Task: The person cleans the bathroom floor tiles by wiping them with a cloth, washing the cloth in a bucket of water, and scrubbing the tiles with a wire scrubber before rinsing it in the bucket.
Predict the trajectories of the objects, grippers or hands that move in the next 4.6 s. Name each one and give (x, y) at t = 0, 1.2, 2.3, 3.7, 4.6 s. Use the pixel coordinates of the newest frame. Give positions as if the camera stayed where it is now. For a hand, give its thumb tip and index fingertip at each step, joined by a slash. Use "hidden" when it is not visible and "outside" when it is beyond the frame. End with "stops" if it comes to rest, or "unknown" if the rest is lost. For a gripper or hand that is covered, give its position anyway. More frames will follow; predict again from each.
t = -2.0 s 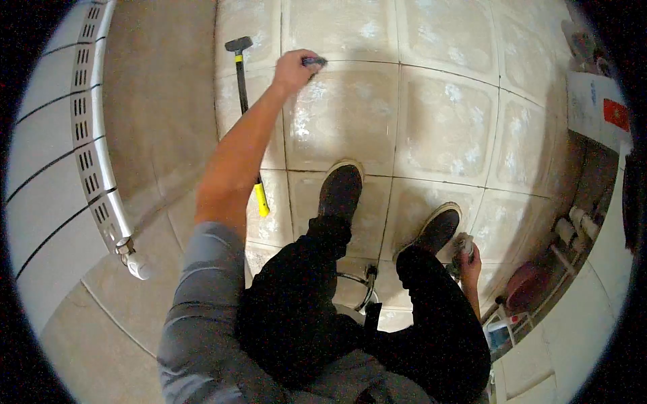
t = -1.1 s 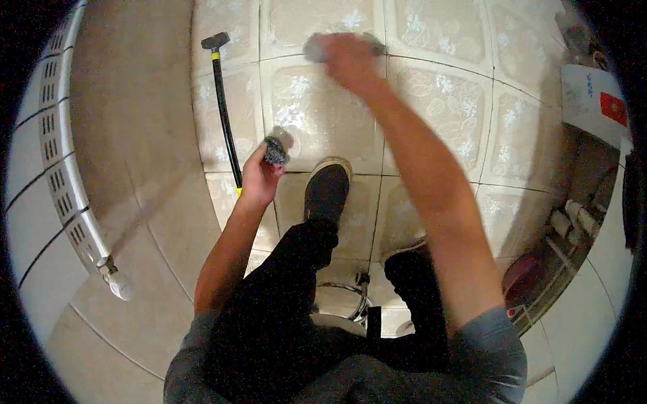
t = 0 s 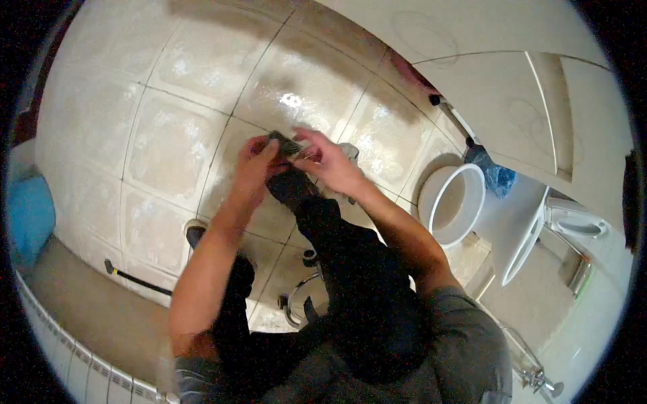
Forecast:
steel wire scrubber: (284, 145) (339, 105) (360, 64) (367, 95) (371, 87)
left hand: (271, 142)/(272, 140) (224, 197)/(184, 166) unknown
right hand: (307, 156)/(308, 135) (338, 99)/(340, 92) (346, 78)/(352, 71) (364, 88)/(371, 79) (368, 80)/(374, 75)

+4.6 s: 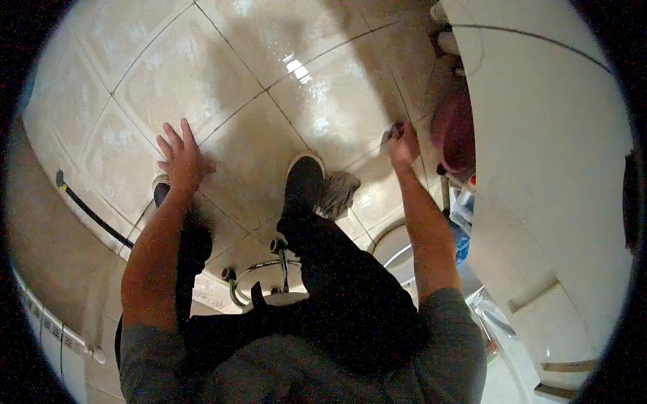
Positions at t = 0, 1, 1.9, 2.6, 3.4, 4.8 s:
steel wire scrubber: (396, 130) (403, 128) (406, 114) (397, 125) (409, 111) (388, 60)
right hand: (398, 123)/(405, 121) (402, 130)/(408, 122) (400, 117)/(408, 120) (392, 126)/(401, 125) (396, 114)/(405, 116) (381, 63)/(386, 61)

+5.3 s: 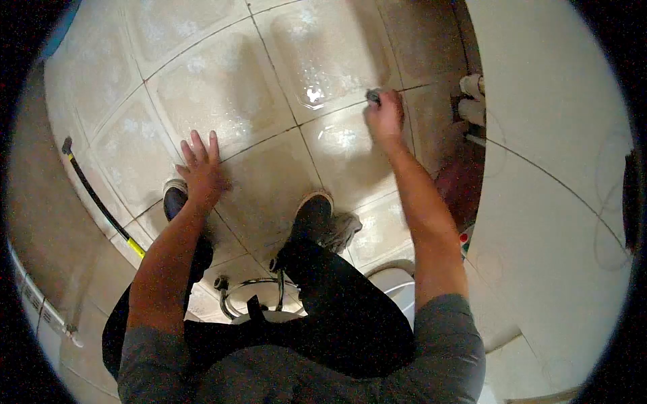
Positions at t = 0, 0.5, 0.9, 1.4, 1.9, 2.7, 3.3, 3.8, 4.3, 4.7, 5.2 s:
steel wire scrubber: (374, 97) (378, 96) (394, 79) (335, 125) (293, 167) (293, 167) (293, 167) (293, 167) (295, 171) (232, 214) (210, 280)
grey cleaning cloth: (343, 230) (343, 230) (343, 230) (343, 230) (339, 221) (396, 184) (382, 168) (373, 164) (367, 240) (361, 181) (279, 153)
left hand: (224, 177)/(211, 129) (226, 181)/(214, 132) (226, 181)/(214, 133) (225, 181)/(213, 133) (233, 186)/(217, 133) (232, 185)/(219, 133) (231, 188)/(221, 135) (229, 187)/(218, 134) (292, 175)/(298, 157) (237, 202)/(233, 185) (207, 268)/(204, 249)
right hand: (387, 93)/(393, 89) (383, 93)/(389, 93) (385, 82)/(391, 81) (331, 122)/(340, 123) (340, 221)/(355, 207) (395, 181)/(404, 180) (371, 172)/(384, 161) (370, 177)/(378, 160) (368, 243)/(388, 239) (369, 185)/(385, 169) (293, 161)/(287, 141)

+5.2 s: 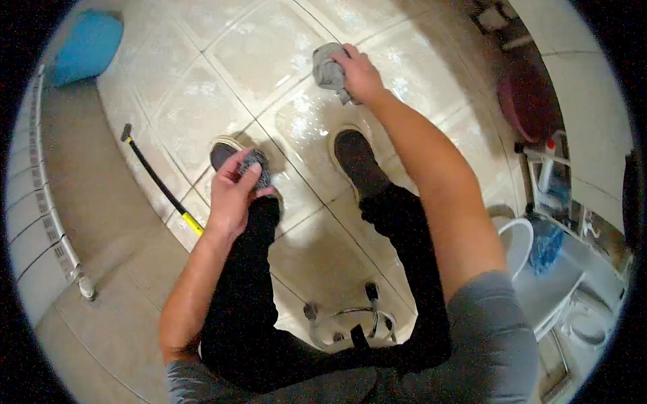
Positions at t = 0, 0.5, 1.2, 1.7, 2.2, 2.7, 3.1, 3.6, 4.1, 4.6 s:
steel wire scrubber: (255, 169) (241, 235) outside outside (511, 289) (485, 247) (490, 257) (505, 275) (486, 257) (507, 271)
grey cleaning cloth: (332, 69) (435, 223) hidden hidden (453, 300) (430, 260) (425, 265) stops
left hand: (256, 165)/(255, 150) (238, 211)/(245, 189) outside/(220, 392) outside (513, 288)/(506, 267) (447, 270)/(442, 256) (451, 344)/(457, 323) (441, 370)/(455, 350) (431, 362)/(449, 342) (435, 364)/(453, 346)
right hand: (348, 77)/(336, 57) (442, 230)/(445, 212) (454, 298)/(458, 287) (468, 293)/(471, 282) (492, 281)/(506, 264) (486, 251)/(492, 242) (486, 252)/(492, 246) (510, 268)/(517, 261) (482, 257)/(486, 252) (500, 270)/(510, 260)

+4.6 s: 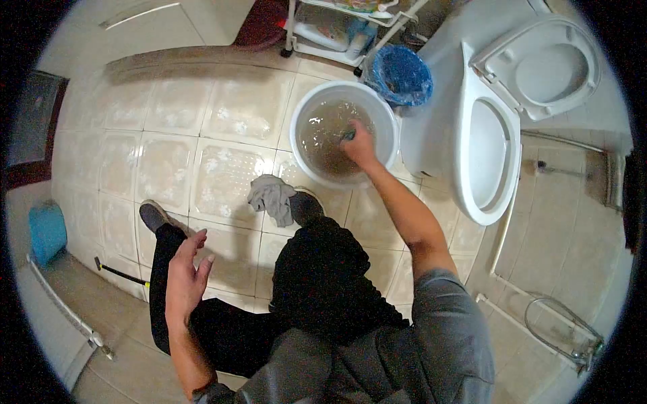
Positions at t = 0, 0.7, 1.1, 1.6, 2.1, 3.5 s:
steel wire scrubber: (348, 134) (363, 129) (358, 138) (364, 139) (354, 149) (140, 215)
left hand: (210, 260)/(203, 233) (203, 263)/(193, 237) (202, 258)/(194, 234) (205, 262)/(198, 241) (207, 268)/(201, 246) (152, 232)/(135, 217)
right hand: (345, 140)/(350, 123) (358, 136)/(363, 119) (354, 141)/(362, 122) (360, 140)/(368, 124) (354, 145)/(358, 129) (142, 210)/(144, 181)

